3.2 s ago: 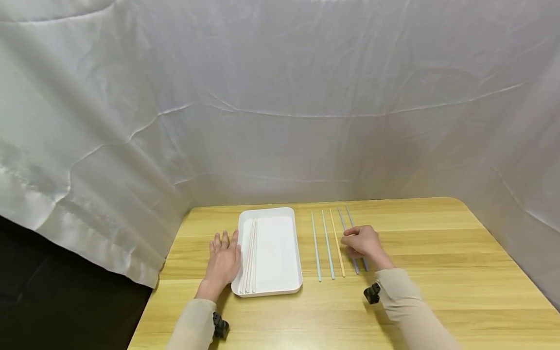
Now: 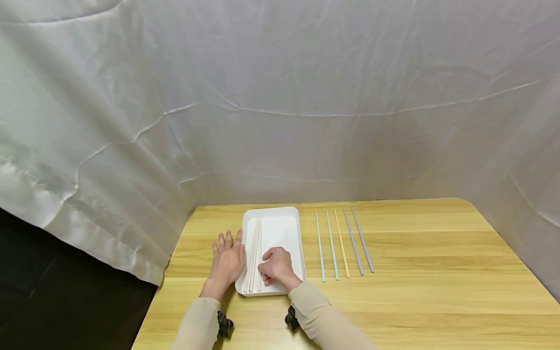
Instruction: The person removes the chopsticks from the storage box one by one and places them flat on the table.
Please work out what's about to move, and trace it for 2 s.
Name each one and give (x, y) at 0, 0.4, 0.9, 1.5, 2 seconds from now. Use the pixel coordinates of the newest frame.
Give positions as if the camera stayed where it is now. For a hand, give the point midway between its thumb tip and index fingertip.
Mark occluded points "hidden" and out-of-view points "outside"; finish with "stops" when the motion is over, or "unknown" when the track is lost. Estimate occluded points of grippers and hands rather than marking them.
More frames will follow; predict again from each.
pale pink chopstick: (260, 254) (263, 253) (266, 251) (275, 239) (292, 228)
right hand: (264, 266) (266, 265) (268, 264) (277, 250) (294, 239)

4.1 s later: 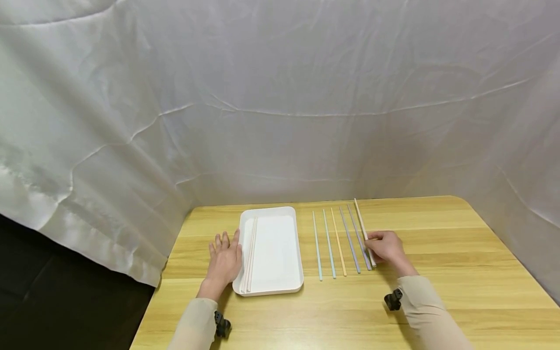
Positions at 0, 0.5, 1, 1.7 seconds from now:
right hand: (368, 240) (372, 246) (373, 247) (336, 233)

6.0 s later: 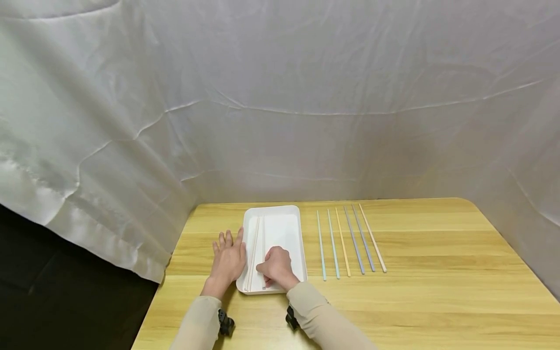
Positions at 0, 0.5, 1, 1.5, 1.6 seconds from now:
pale pink chopstick: (264, 252) (265, 248) (279, 232) (303, 226) (306, 225)
right hand: (265, 267) (267, 263) (282, 246) (305, 239) (309, 238)

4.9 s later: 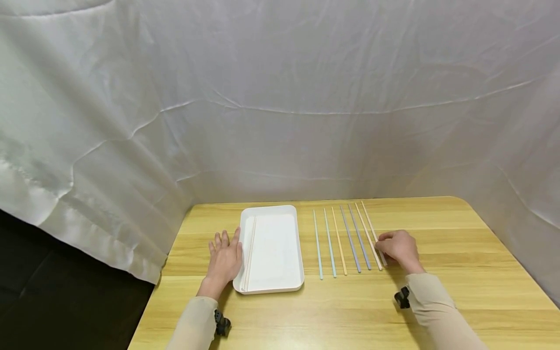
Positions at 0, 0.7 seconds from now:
right hand: (378, 242) (328, 232)

